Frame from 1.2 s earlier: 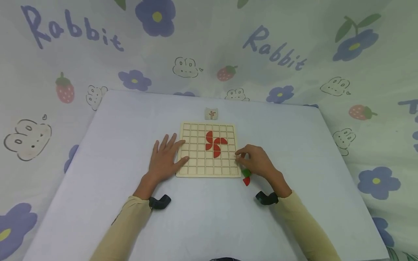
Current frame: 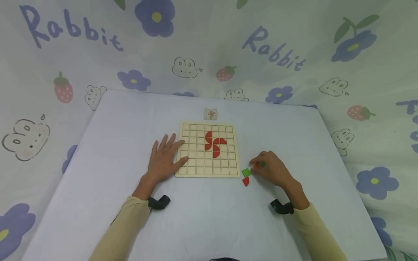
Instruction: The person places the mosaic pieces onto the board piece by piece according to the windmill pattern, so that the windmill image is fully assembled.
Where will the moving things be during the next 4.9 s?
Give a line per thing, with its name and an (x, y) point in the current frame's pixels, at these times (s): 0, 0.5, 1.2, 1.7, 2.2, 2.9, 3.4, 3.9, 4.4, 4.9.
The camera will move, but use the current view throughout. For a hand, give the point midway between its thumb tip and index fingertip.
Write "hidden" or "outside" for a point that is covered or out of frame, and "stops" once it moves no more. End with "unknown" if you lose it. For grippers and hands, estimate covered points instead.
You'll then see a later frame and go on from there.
red quarter-circle piece: (246, 181) (250, 179) (219, 149) (201, 145) stops
right hand: (246, 173) (245, 183) (216, 147) (198, 146) (193, 147) (195, 148) (210, 147) (243, 153) (249, 169) (243, 171)

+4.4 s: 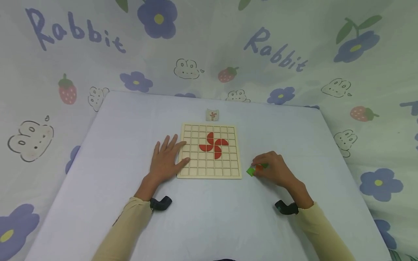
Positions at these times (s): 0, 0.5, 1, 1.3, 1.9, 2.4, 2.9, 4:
green square piece: (251, 171) (250, 169) (222, 159) (210, 156) stops
right hand: (251, 169) (245, 172) (220, 165) (207, 160) (205, 159) (210, 161) (234, 164) (250, 171)

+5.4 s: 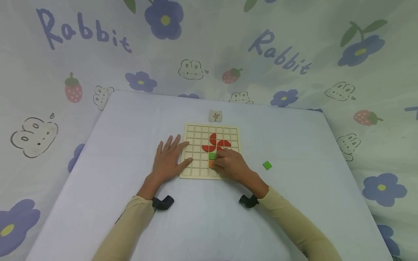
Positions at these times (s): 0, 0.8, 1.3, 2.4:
green square piece: (267, 165) (269, 166) (270, 167) (215, 170)
right hand: (209, 169) (250, 166) (265, 169) (210, 171)

